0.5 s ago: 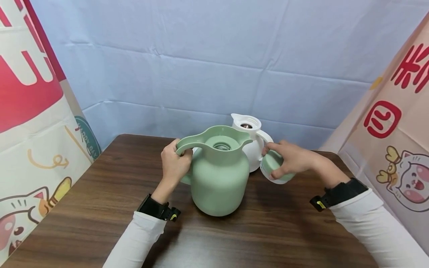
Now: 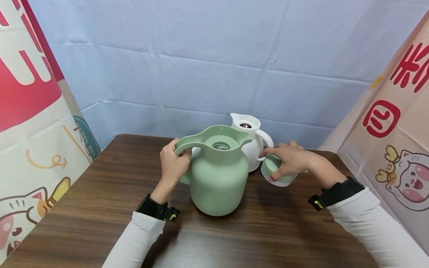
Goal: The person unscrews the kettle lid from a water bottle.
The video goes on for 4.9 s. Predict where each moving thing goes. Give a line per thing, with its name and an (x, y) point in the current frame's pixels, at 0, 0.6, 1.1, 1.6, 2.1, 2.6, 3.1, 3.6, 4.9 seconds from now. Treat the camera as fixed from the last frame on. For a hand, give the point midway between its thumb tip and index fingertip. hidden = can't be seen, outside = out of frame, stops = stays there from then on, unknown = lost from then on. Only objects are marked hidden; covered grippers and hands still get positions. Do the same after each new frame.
green thermos kettle: (217, 173) (217, 172) (217, 173) (217, 172) (217, 172) (217, 172) (217, 173) (218, 172) (199, 171)
green and white kettle lid: (278, 170) (282, 179) (274, 175) (270, 177) (269, 179) (266, 185) (262, 193) (259, 200) (248, 196)
left hand: (188, 152) (188, 152) (187, 152) (187, 152) (187, 152) (187, 152) (188, 153) (187, 153) (165, 152)
right hand: (271, 168) (276, 175) (276, 159) (277, 173) (279, 185) (276, 190) (271, 195) (267, 201) (256, 199)

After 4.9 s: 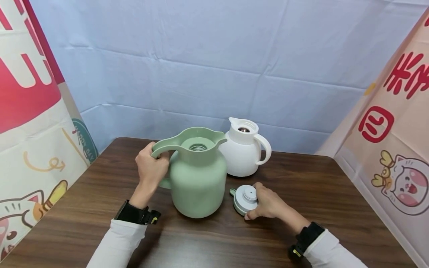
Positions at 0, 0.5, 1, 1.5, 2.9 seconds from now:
green thermos kettle: (197, 174) (177, 170) (163, 164) (152, 159) (136, 145)
green and white kettle lid: (246, 199) (227, 194) (204, 187) (193, 180) (175, 166)
left hand: (164, 155) (142, 155) (127, 152) (115, 149) (103, 138)
right hand: (254, 203) (235, 196) (214, 187) (203, 183) (183, 172)

